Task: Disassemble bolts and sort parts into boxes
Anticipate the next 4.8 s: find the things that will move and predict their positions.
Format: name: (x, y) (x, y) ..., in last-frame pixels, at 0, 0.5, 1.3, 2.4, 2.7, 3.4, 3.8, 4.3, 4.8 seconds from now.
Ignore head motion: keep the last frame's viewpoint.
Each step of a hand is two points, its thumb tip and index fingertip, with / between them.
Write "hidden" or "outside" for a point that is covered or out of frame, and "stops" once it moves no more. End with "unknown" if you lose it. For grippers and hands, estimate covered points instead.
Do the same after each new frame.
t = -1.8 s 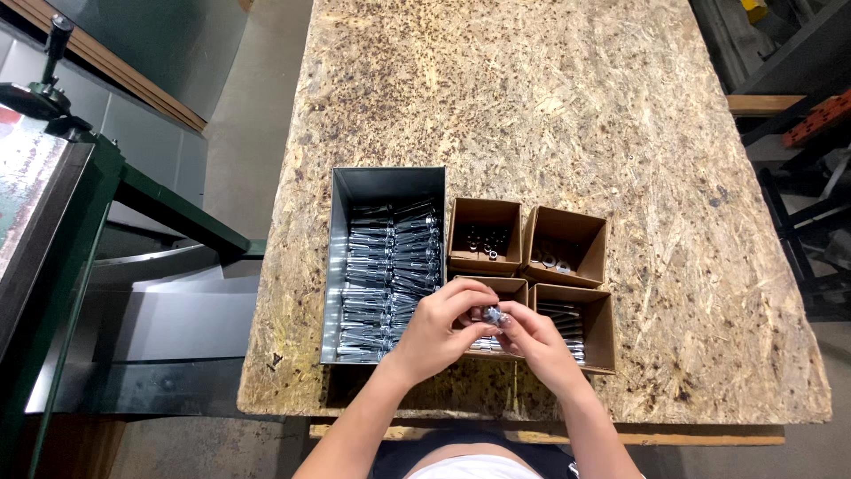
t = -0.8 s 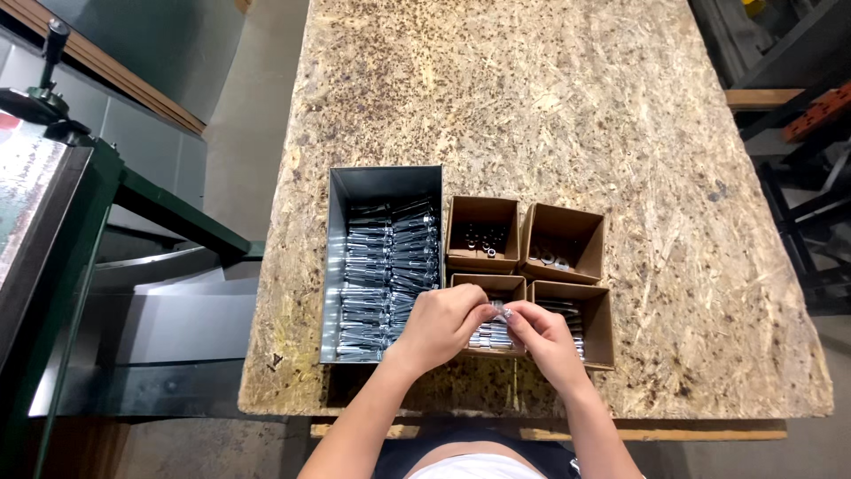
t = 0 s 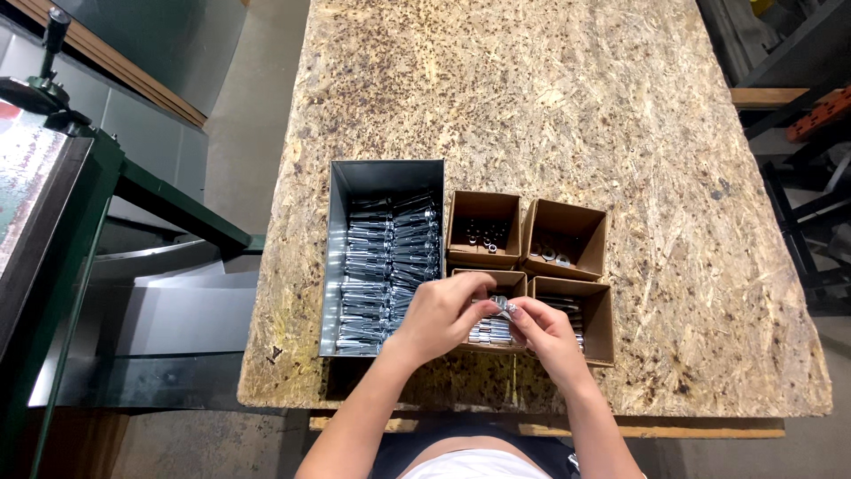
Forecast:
silver anchor bolt: (508, 309) (502, 325) (504, 305) (537, 290) (541, 293) (541, 289) (580, 290) (643, 313) (577, 297)
small steel hex nut: (499, 302) (493, 321) (495, 299) hidden hidden hidden hidden hidden hidden
flat steel washer: (503, 306) (497, 324) (499, 301) (530, 286) (534, 289) (531, 278) hidden hidden hidden
steel anchor sleeve: hidden hidden hidden (538, 292) (542, 296) (545, 293) (581, 293) (644, 318) (575, 296)
left hand: (496, 301)/(493, 291) (494, 316)/(483, 315) (489, 302)/(496, 287) (485, 233)/(485, 232) (486, 222)/(488, 224) (532, 295)/(550, 278) (553, 257)/(572, 239) (564, 246)/(568, 250) (558, 260)/(563, 263)
right hand: (513, 307)/(498, 313) (504, 323)/(488, 328) (511, 303)/(495, 309) (545, 285)/(531, 288) (548, 292)/(534, 295) (545, 291)/(537, 280) (582, 295)/(574, 288) (649, 309)/(641, 304) (583, 309)/(577, 288)

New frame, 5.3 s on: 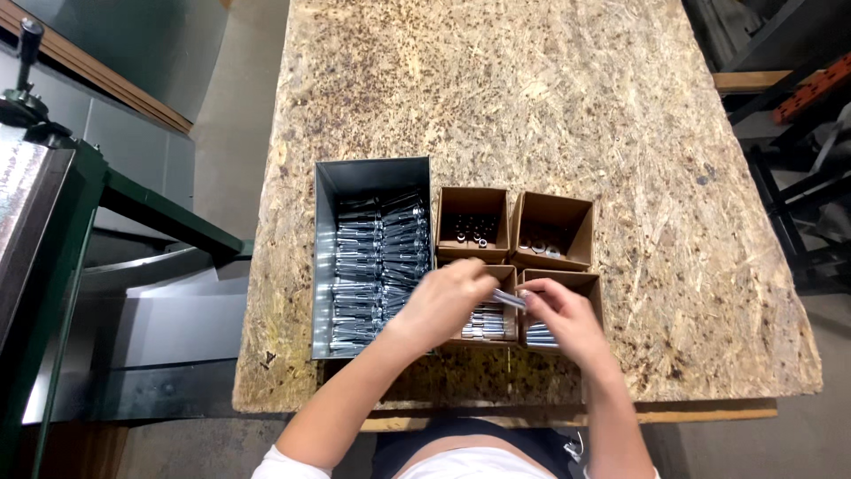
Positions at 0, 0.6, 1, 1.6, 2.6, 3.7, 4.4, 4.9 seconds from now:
silver anchor bolt: (511, 299) (591, 292) (580, 292) hidden hidden hidden hidden hidden
left hand: (485, 296)/(487, 295) (477, 300)/(479, 301) (486, 299)/(486, 301) (487, 282)/(474, 285) (408, 281)/(397, 294) (397, 270)/(393, 262) (446, 316)/(448, 303) (434, 298)/(435, 329)
right hand: (524, 299)/(517, 286) (601, 302)/(593, 290) (590, 303)/(583, 289) (561, 311)/(552, 310) (559, 301)/(557, 308) (504, 284)/(495, 283) (464, 320)/(456, 306) (466, 321)/(462, 309)

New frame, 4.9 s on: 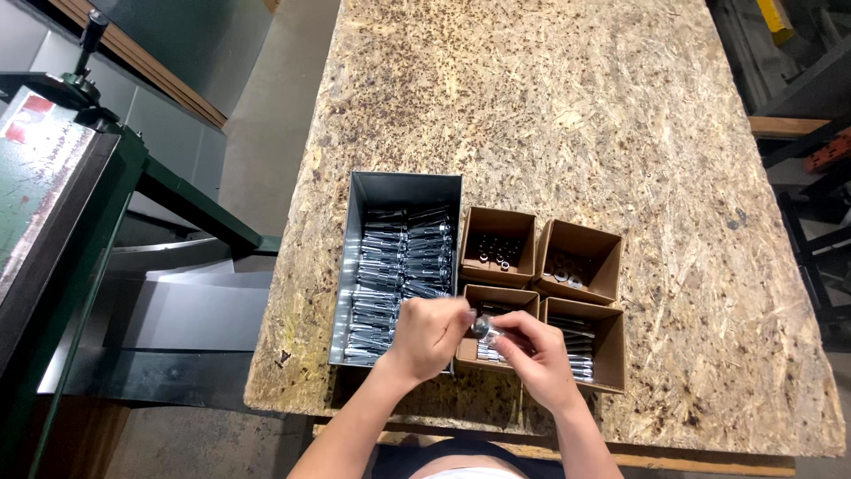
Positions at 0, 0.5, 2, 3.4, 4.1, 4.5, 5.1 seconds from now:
silver anchor bolt: (489, 331) (494, 327) (497, 329) (548, 307) (573, 298) (592, 277) (658, 294)
flat steel washer: (483, 327) (488, 323) (494, 328) (542, 300) (568, 292) (588, 268) hidden
steel anchor sleeve: (493, 335) (498, 331) hidden (550, 310) (575, 302) (594, 282) (659, 298)
left hand: (466, 317)/(460, 347) (476, 315)/(472, 327) (492, 307)/(480, 312) (499, 241)/(496, 248) (506, 237)/(505, 240) (586, 281)/(597, 261) (578, 258)/(580, 260)
right hand: (491, 343)/(488, 329) (495, 337)/(491, 325) (495, 327)/(491, 316) (548, 314)/(546, 302) (577, 306)/(575, 295) (591, 278)/(595, 264) (662, 300)/(666, 291)

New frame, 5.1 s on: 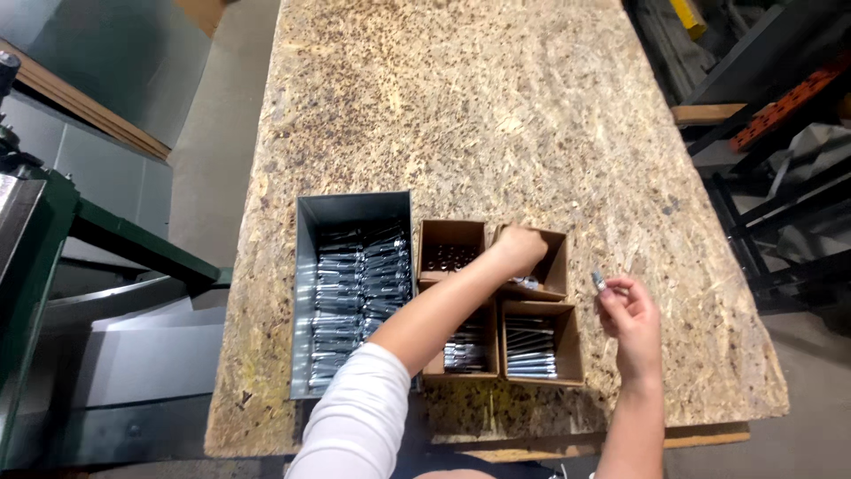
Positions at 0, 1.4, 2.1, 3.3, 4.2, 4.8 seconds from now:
silver anchor bolt: (601, 285) (473, 340) (535, 305) hidden hidden hidden
steel anchor sleeve: (602, 289) (464, 336) hidden hidden hidden hidden
left hand: (531, 257)/(534, 258) (450, 339)/(450, 342) (454, 340)/(461, 343) (395, 359)/(387, 354) (393, 297)/(406, 286) (376, 280)/(372, 265)
right hand: (605, 290)/(608, 281) (480, 342)/(475, 341) (542, 312)/(535, 305) (540, 328)/(536, 329) (518, 305)/(511, 307) (477, 310)/(470, 310)

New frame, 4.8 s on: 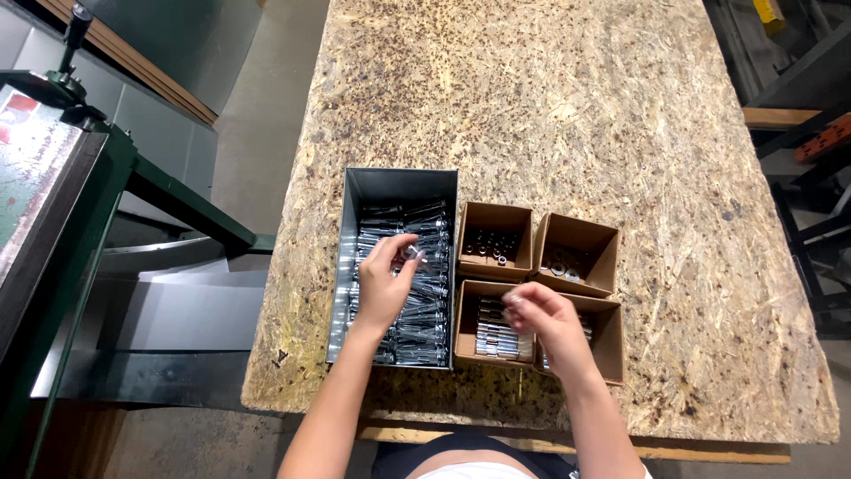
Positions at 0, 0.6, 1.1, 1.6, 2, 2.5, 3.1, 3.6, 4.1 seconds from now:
silver anchor bolt: (411, 253) (494, 301) (495, 308) (500, 308) (501, 306) (503, 309) (503, 314) (521, 305) (550, 301)
small steel hex nut: (412, 251) (489, 297) (487, 304) (493, 304) (495, 303) (498, 307) (497, 309) hidden hidden
flat steel washer: (411, 253) (491, 299) (489, 307) (495, 306) (497, 305) (500, 308) (500, 312) (514, 301) (543, 296)
steel anchor sleeve: hidden hidden hidden hidden hidden hidden hidden (524, 306) (552, 303)
left hand: (420, 258)/(417, 243) (488, 306)/(490, 285) (486, 290)/(460, 321) (486, 291)/(486, 298) (486, 291)/(490, 291) (496, 291)/(477, 310) (499, 287)/(476, 314) (477, 239)/(465, 252) (493, 242)/(494, 243)
right hand: (520, 299)/(513, 297) (503, 300)/(490, 295) (496, 314)/(489, 315) (505, 309)/(492, 312) (508, 307)/(496, 311) (507, 309)/(495, 314) (502, 312)/(491, 317) (525, 305)/(513, 307) (557, 300)/(546, 302)

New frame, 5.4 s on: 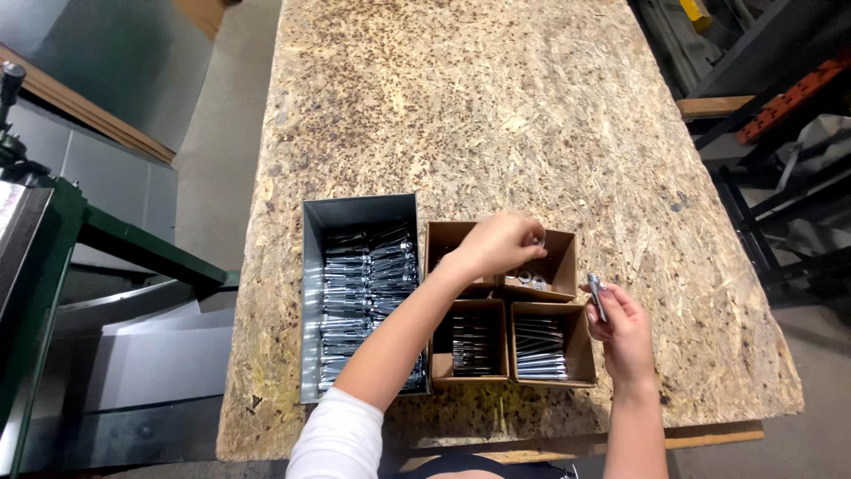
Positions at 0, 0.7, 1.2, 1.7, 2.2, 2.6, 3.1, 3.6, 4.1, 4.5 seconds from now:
silver anchor bolt: (597, 298) (596, 307) (507, 339) (513, 337) (556, 325) (538, 338) hidden hidden hidden hidden
steel anchor sleeve: (598, 303) (597, 311) (503, 337) hidden hidden hidden hidden hidden hidden hidden
left hand: (547, 253)/(547, 239) (542, 274)/(546, 279) (490, 341)/(485, 328) (451, 340)/(454, 338) (467, 346)/(466, 346) (475, 349)/(465, 341) (414, 359)/(392, 374) (394, 348)/(379, 361) (379, 320)/(383, 307) (399, 294)/(411, 277)
right hand: (601, 292)/(586, 288) (602, 300)/(586, 293) (507, 308)/(496, 314) (522, 339)/(515, 332) (563, 338)/(556, 327) (548, 349)/(545, 337) (556, 332)/(542, 338) (550, 335)/(545, 341) (522, 328)/(519, 320) (506, 334)/(500, 334)

